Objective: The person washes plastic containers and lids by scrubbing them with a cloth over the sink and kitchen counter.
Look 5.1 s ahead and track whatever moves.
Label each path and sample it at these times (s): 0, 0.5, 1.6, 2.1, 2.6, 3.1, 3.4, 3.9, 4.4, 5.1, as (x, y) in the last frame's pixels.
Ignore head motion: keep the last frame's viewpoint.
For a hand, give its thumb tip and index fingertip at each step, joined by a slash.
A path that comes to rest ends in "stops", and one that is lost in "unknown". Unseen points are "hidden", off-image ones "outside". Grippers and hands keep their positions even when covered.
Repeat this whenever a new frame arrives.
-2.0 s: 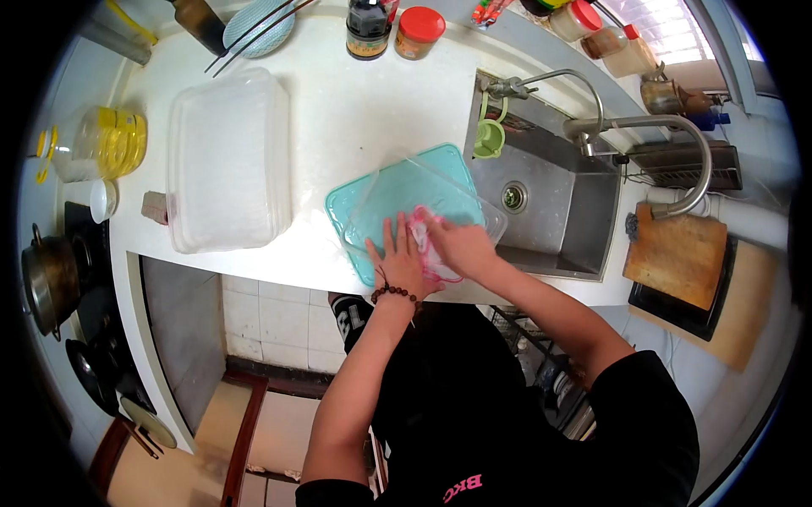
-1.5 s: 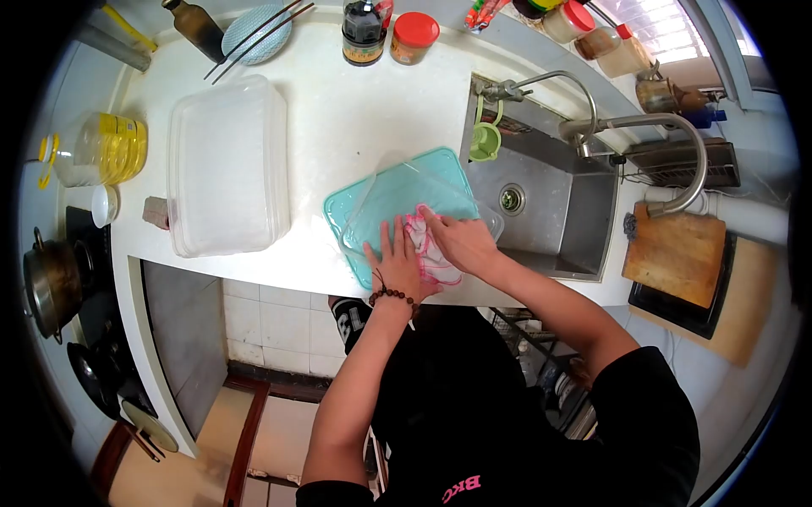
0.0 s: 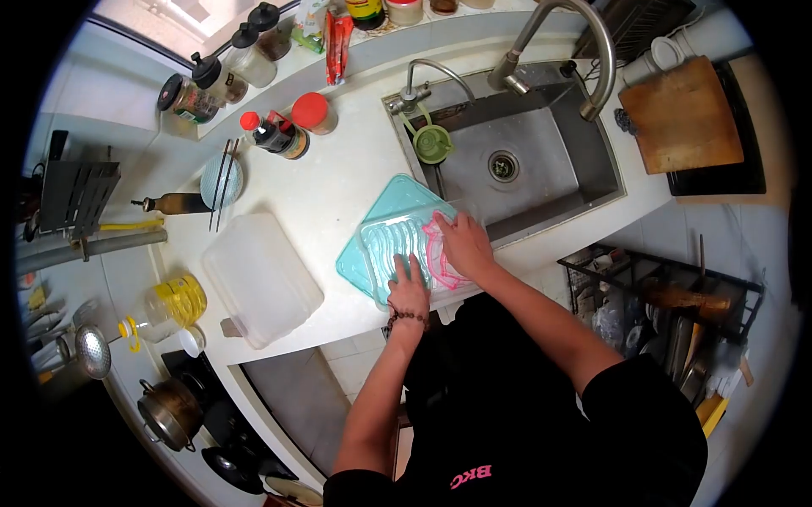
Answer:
clear ribbed plastic tray: (419, 253) (418, 253) (417, 252) (416, 248) (416, 247) (418, 247) (411, 248) (419, 249) (474, 188) (515, 159)
pink and white cloth: (439, 255) (436, 255) (429, 255) (463, 259) (457, 247) (451, 234) (441, 222) (521, 259) (561, 191) (558, 95)
left hand: (427, 290)/(410, 255) (427, 289)/(409, 252) (429, 287)/(408, 251) (420, 286)/(400, 256) (410, 250)/(406, 212) (419, 270)/(414, 229) (415, 270)/(410, 229) (373, 224)/(369, 219) (440, 214)/(430, 202) (486, 183)/(485, 185)
right hand: (448, 236)/(440, 215) (442, 238)/(431, 215) (439, 252)/(428, 223) (486, 251)/(475, 235) (458, 264)/(458, 237) (447, 250)/(446, 223) (442, 235)/(440, 209) (539, 255)/(543, 258) (575, 181)/(568, 177) (550, 85)/(546, 64)

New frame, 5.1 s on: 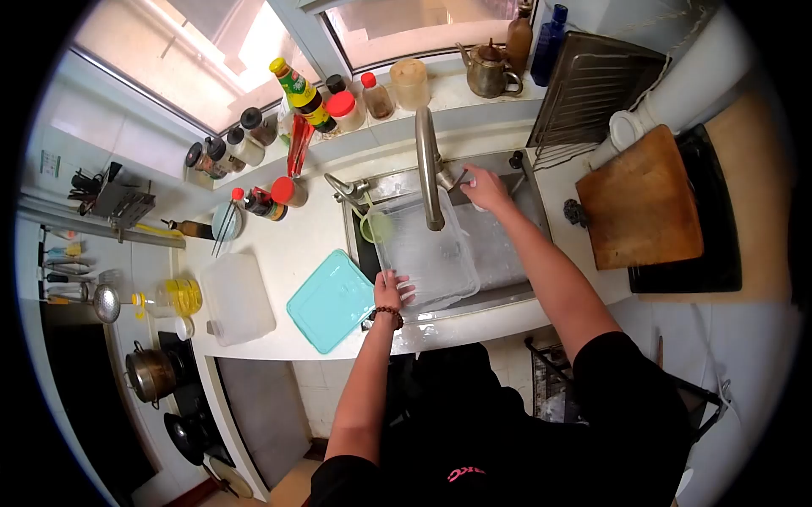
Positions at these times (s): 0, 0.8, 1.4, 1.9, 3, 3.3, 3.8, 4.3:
clear ribbed plastic tray: (425, 251) (416, 247) (454, 253) (444, 280) (431, 279) (432, 282) (436, 289) (438, 287)
pink and white cloth: (473, 193) (474, 271) (497, 273) (504, 254) (435, 245) (442, 248) (465, 198) (483, 221)
left hand: (391, 268)/(394, 269) (390, 264)/(391, 265) (422, 265)/(424, 267) (410, 287)/(405, 278) (405, 298)/(392, 282) (408, 297)/(397, 281) (406, 302)/(394, 283) (398, 306)/(390, 282)
right hand: (464, 184)/(467, 162) (461, 253)/(464, 248) (489, 262)/(497, 255) (501, 241)/(503, 236) (419, 240)/(423, 236) (435, 229)/(437, 238) (466, 168)/(456, 182) (472, 211)/(473, 201)

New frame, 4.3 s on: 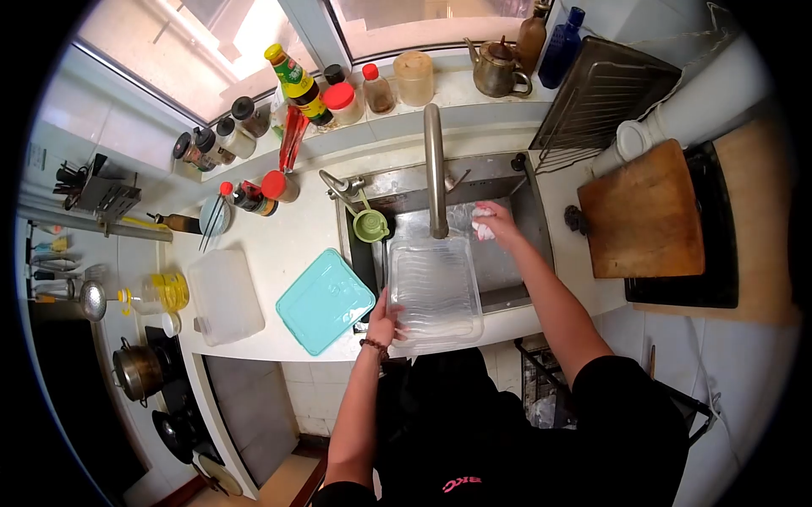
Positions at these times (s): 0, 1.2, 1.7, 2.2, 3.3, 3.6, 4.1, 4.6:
pink and white cloth: (483, 224) (486, 233) (483, 235) (463, 257) (453, 243) (442, 241) (450, 243) (467, 244)
right hand: (472, 214)/(473, 204) (482, 212)/(494, 218) (493, 209)/(493, 219) (460, 257)/(458, 251) (454, 251)/(443, 232) (447, 243)/(444, 233) (445, 246)/(447, 239) (461, 229)/(455, 236)

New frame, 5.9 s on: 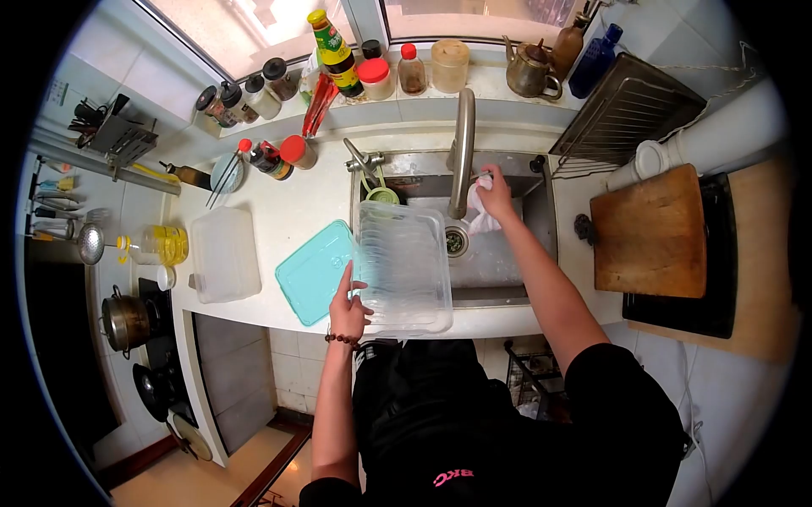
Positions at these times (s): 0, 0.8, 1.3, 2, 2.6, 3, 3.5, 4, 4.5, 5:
clear ribbed plastic tray: (403, 270) (403, 270) (442, 280) (418, 263) (430, 277) (410, 264) (417, 252) (417, 242) (429, 239) (430, 242)
pink and white cloth: (482, 205) (444, 242) (485, 213) (481, 209) (459, 224) (478, 237) (498, 244) (493, 252) (510, 253) (495, 242)
left hand: (354, 298)/(349, 260) (364, 294)/(352, 267) (403, 289)/(396, 269) (380, 288)/(386, 249) (379, 291)/(388, 253) (360, 286)/(358, 253) (386, 284)/(380, 268) (388, 275)/(380, 264) (404, 268)/(400, 265) (395, 267)/(400, 270)
right hand: (478, 187)/(486, 164) (449, 220)/(442, 214) (490, 190)/(485, 182) (477, 198)/(471, 182) (454, 218)/(451, 211) (475, 222)/(476, 217) (516, 244)/(506, 240) (494, 250)/(491, 233) (518, 238)/(514, 237) (494, 218)/(490, 220)

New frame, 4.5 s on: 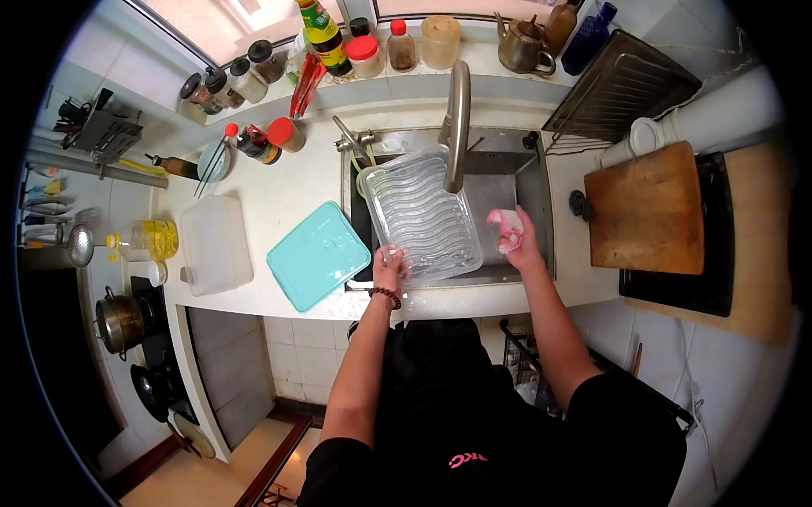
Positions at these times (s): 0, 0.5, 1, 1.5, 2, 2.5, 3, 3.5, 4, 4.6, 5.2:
clear ribbed plastic tray: (422, 217) (424, 221) (421, 222) (412, 240) (429, 260) (450, 235) (437, 238) (416, 244) (403, 236) (417, 211) (440, 221)
pink and white cloth: (506, 229) (490, 218) (494, 224) (472, 251) (468, 263) (471, 275) (475, 265) (469, 264) (474, 215) (479, 161) (452, 196)
left hand: (398, 248)/(393, 245) (389, 247)/(394, 249) (383, 247)/(388, 251) (388, 257)/(373, 238) (407, 242)/(383, 237) (429, 256)/(415, 238) (380, 233)/(374, 229) (357, 221)/(361, 228) (336, 225)/(349, 242) (414, 236)/(402, 233) (435, 239)/(422, 242)
right hand: (514, 214)/(510, 213) (489, 194)/(485, 196) (506, 186)/(500, 209) (455, 236)/(461, 238) (459, 261)/(454, 256) (462, 285)/(446, 267) (455, 256)/(447, 247) (463, 264)/(454, 254) (465, 152)/(473, 144) (473, 143)/(477, 143) (440, 191)/(438, 180)

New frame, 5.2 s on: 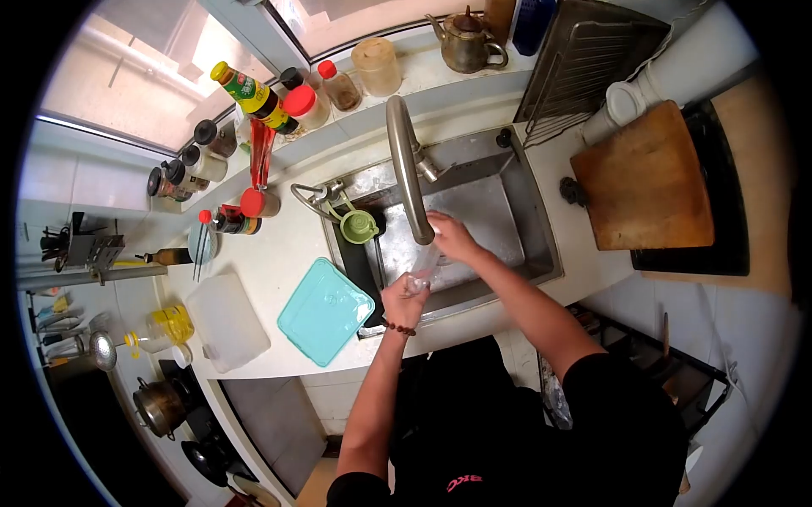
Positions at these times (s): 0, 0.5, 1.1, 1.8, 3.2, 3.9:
clear ribbed plastic tray: (428, 260) (434, 259) (425, 256) (410, 251) (407, 262) (402, 273)
pink and white cloth: (434, 228) (448, 207) (433, 208) (414, 227) (454, 166) (466, 255)
left hand: (426, 280)/(415, 286) (427, 288)/(412, 298) (428, 272)/(409, 266) (416, 266)/(395, 272) (407, 280)/(384, 277) (388, 289)/(358, 267)
right hand: (421, 226)/(416, 215) (441, 202)/(445, 203) (418, 210)/(430, 201) (405, 230)/(408, 222) (451, 141)/(442, 143) (445, 257)/(449, 248)

